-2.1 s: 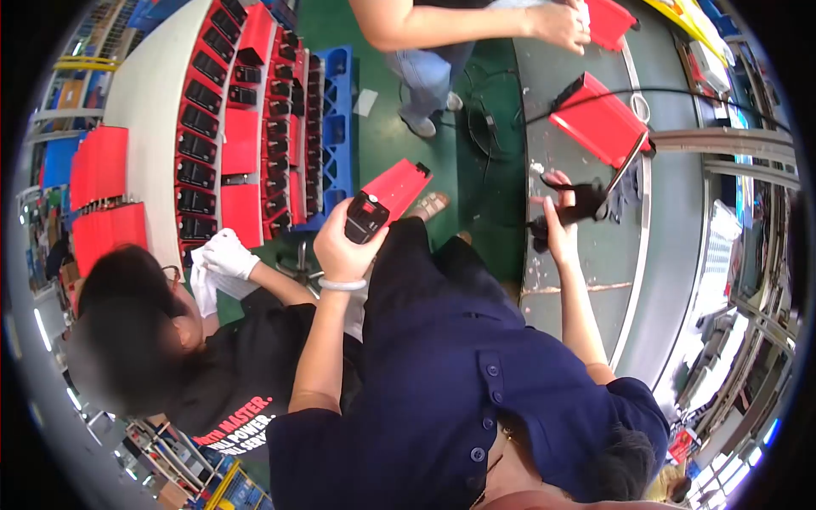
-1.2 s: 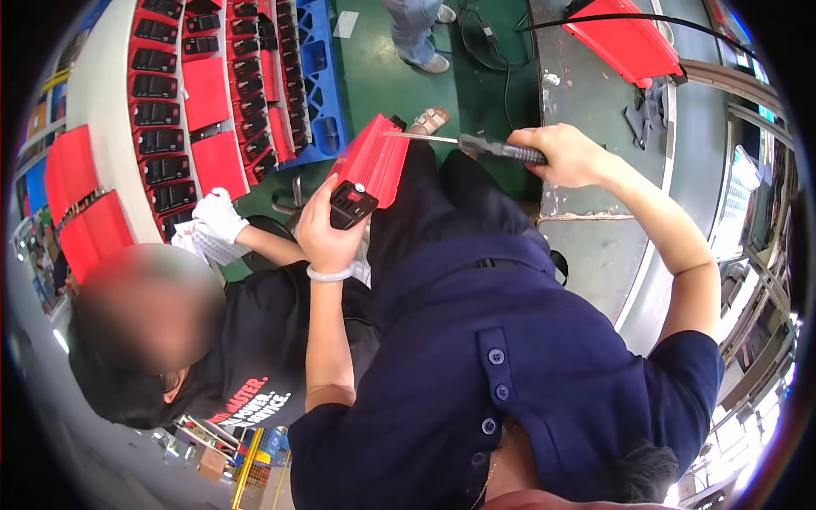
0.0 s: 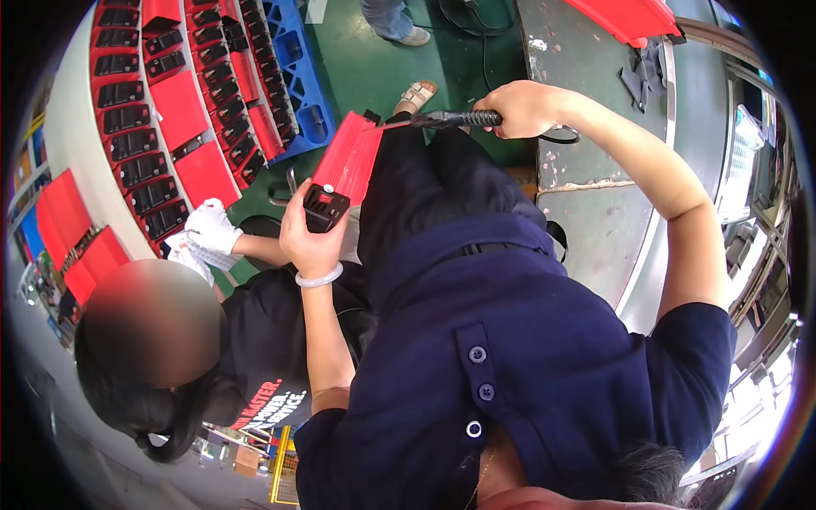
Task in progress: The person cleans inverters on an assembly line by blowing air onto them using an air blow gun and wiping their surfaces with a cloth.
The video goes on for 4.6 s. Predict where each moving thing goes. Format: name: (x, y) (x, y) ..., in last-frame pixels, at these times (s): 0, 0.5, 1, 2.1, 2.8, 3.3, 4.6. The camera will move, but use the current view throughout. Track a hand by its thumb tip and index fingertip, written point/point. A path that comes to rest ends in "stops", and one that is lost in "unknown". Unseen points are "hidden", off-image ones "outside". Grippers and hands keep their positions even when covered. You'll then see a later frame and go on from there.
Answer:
red power inverter: (344, 168) (351, 165) (359, 159) (498, 166) (582, 151) (572, 148) (557, 138)
black air blow gun: (449, 120) (452, 135) (470, 128) (648, 130) (675, 170) stops
left hand: (344, 204)/(309, 181) (351, 205)/(315, 180) (357, 199)/(323, 172) (456, 221)/(444, 159) (540, 171)/(568, 125) (533, 167)/(559, 120) (518, 168)/(542, 117)
right hand: (502, 133)/(491, 125) (505, 151)/(494, 143) (522, 149)/(511, 142) (620, 137)/(622, 148) (614, 192)/(638, 169) (598, 195)/(617, 156) (607, 191)/(618, 153)

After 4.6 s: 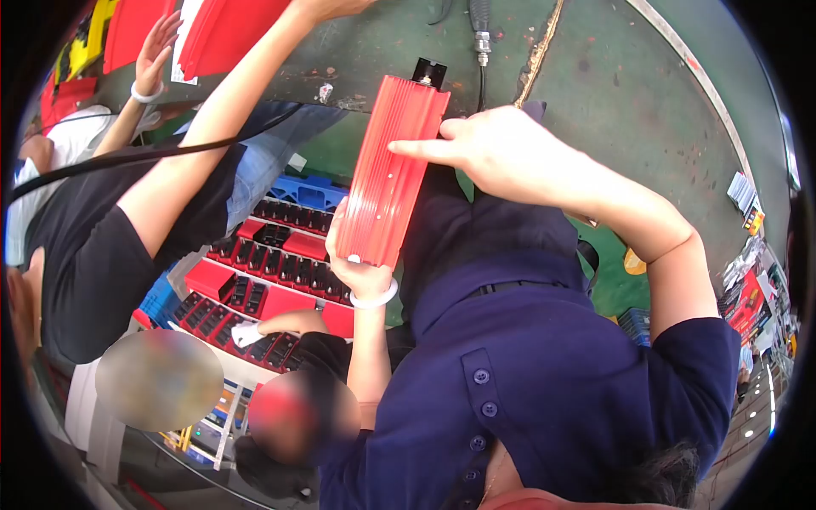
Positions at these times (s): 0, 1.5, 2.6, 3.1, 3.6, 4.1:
red power inverter: (393, 168) (404, 188) (427, 185) (441, 163) (472, 122) (537, 168)
dark grey wiping cloth: hidden (447, 164) (463, 264) (504, 189) hidden hidden
left hand: (397, 231)/(342, 213) (410, 234)/(374, 215) (417, 230)/(390, 208) (436, 228)/(409, 200) (348, 120)/(417, 133) (493, 232)/(502, 147)
right hand: (462, 156)/(397, 143) (439, 149)/(429, 143) (478, 269)/(476, 264) (494, 125)/(464, 141) (542, 133)/(510, 123) (621, 172)/(603, 152)

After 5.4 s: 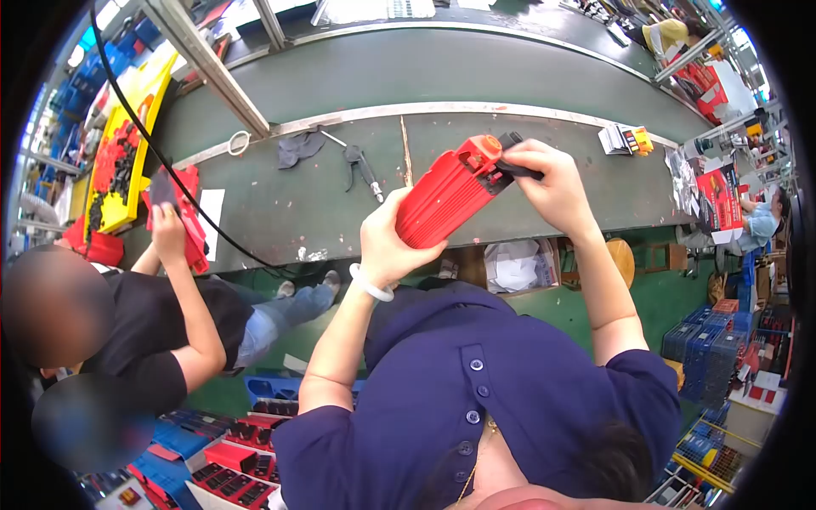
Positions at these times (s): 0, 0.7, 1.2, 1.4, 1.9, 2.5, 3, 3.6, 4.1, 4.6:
red power inverter: (451, 191) (421, 198) (411, 173) (411, 173) (424, 183) (465, 168) (478, 159) (477, 159) (533, 153) (555, 154)
dark grey wiping cloth: (516, 167) (429, 175) (447, 160) (426, 183) (488, 169) (539, 177) (506, 168) (515, 174) (561, 226) (567, 224)
left hand: (444, 243)/(419, 191) (435, 225)/(404, 186) (422, 216)/(390, 180) (418, 212)/(392, 181) (394, 176)/(404, 175) (430, 157)/(446, 164) (453, 144)/(465, 157) (453, 150)/(467, 160) (522, 139)/(520, 148) (550, 147)/(544, 149)
right hand: (518, 173)/(505, 156) (438, 178)/(425, 164) (453, 165)/(442, 155) (436, 189)/(425, 180) (509, 170)/(508, 152) (548, 172)/(549, 162) (505, 169)/(505, 156) (514, 177)/(514, 167) (561, 227)/(555, 214) (564, 212)/(557, 213)

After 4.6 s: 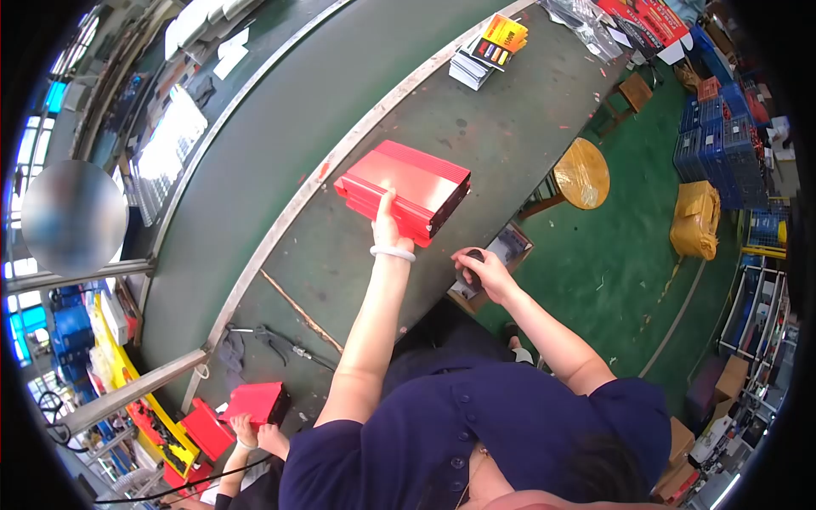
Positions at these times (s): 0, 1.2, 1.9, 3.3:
dark grey wiping cloth: (472, 265) hidden (360, 403) (354, 400)
left hand: (391, 190)/(392, 187) outside outside outside
right hand: (458, 258)/(454, 258) (399, 288)/(399, 287) (356, 410)/(359, 406) (350, 407)/(354, 402)

